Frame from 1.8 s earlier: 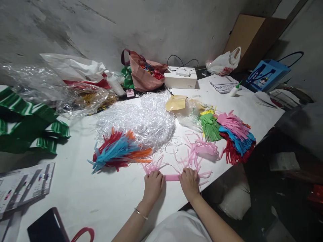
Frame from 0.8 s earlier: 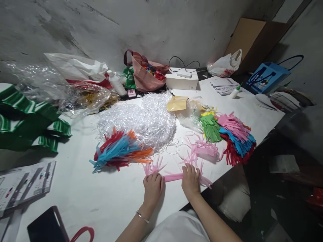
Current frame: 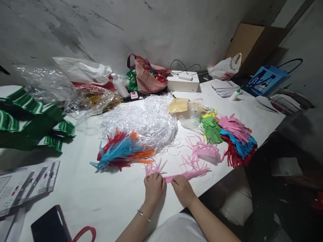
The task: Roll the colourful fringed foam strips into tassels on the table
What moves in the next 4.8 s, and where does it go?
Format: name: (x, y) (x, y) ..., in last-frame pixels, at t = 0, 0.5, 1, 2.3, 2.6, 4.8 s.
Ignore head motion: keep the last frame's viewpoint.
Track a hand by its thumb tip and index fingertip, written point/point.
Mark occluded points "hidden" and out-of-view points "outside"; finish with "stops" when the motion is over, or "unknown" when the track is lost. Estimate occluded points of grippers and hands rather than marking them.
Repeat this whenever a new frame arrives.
pink fringed foam strip: (174, 178) (171, 178) (171, 181) (170, 181) (171, 180) (201, 136)
left hand: (162, 177)/(163, 180) (166, 183)/(170, 183) (164, 185)/(168, 185) (166, 183)/(169, 183) (165, 182)/(167, 183) unknown
right hand: (174, 183)/(171, 185) (174, 182)/(172, 183) (179, 180)/(177, 183) (172, 181)/(172, 182) (176, 178)/(175, 180) (206, 130)/(202, 131)

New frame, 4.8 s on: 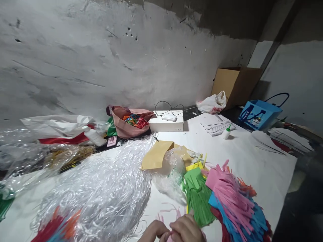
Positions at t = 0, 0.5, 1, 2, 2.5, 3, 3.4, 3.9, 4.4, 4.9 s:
pink fringed foam strip: (171, 238) hidden hidden outside outside hidden outside (55, 229) stops
pink fringed foam strip: (169, 218) (169, 218) (169, 218) (169, 218) (169, 218) (169, 218) (169, 218) (169, 218) outside outside

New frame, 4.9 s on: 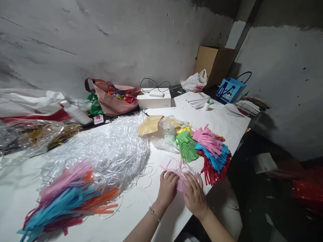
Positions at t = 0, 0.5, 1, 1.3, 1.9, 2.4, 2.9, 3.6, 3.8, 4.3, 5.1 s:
pink fringed foam strip: (182, 180) (180, 196) (169, 203) (174, 204) (170, 204) (173, 198) stops
left hand: (175, 182)/(181, 179) (168, 193)/(173, 192) (124, 205)/(132, 193) (160, 232)/(174, 217) (158, 211)/(161, 208) (165, 195)/(161, 200) (163, 191)/(162, 199) (167, 198)/(168, 193) (172, 202)/(177, 192) (161, 195)/(165, 194) (164, 201)/(165, 203)
right hand: (187, 188)/(181, 182) (190, 204)/(181, 202) (172, 212)/(165, 207) (171, 216)/(166, 206) (179, 211)/(176, 206) (181, 197)/(181, 203) (181, 193)/(182, 198) (176, 207)/(173, 208) (176, 208)/(173, 210) (175, 208)/(173, 208) (181, 200)/(181, 203)

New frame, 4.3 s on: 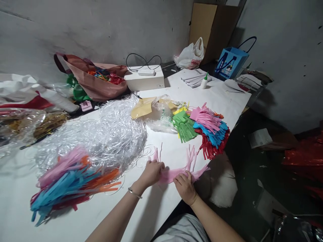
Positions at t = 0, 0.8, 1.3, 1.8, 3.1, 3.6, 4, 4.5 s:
left hand: (160, 171)/(164, 171) (163, 177)/(165, 178) (164, 171)/(163, 176) (167, 178)/(170, 178) (165, 177)/(169, 177) (165, 177)/(168, 177) (164, 176)/(165, 177) (168, 177)/(170, 180)
right hand: (175, 181)/(173, 182) (180, 174)/(180, 176) (181, 170)/(180, 171) (174, 177)/(174, 178) (172, 175)/(172, 178) (172, 175)/(172, 178) (179, 172)/(178, 174) (175, 175)/(174, 177)

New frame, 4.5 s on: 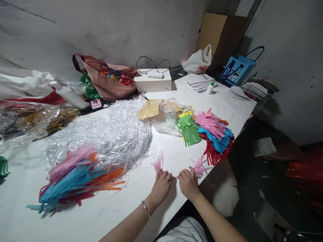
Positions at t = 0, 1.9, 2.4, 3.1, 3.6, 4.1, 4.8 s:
pink fringed foam strip: (175, 177) hidden hidden (175, 131) (170, 164) (163, 189) (159, 207)
left hand: (172, 180)/(173, 183) (161, 120)/(163, 121) (163, 120)/(165, 120) (167, 123)/(167, 126) (158, 153)/(158, 153) (150, 192)/(148, 187) (133, 227)/(141, 228)

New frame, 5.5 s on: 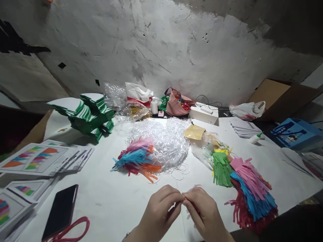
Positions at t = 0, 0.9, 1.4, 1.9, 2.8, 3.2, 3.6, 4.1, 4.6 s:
pink fringed foam strip: (183, 200) (136, 147) (143, 136) (143, 136) hidden hidden hidden hidden hidden
green fringed foam strip: (222, 167) (222, 167) (222, 167) (215, 161) (221, 163) stops
left hand: (180, 202)/(189, 202) (116, 153)/(117, 154) (142, 170)/(139, 168) unknown

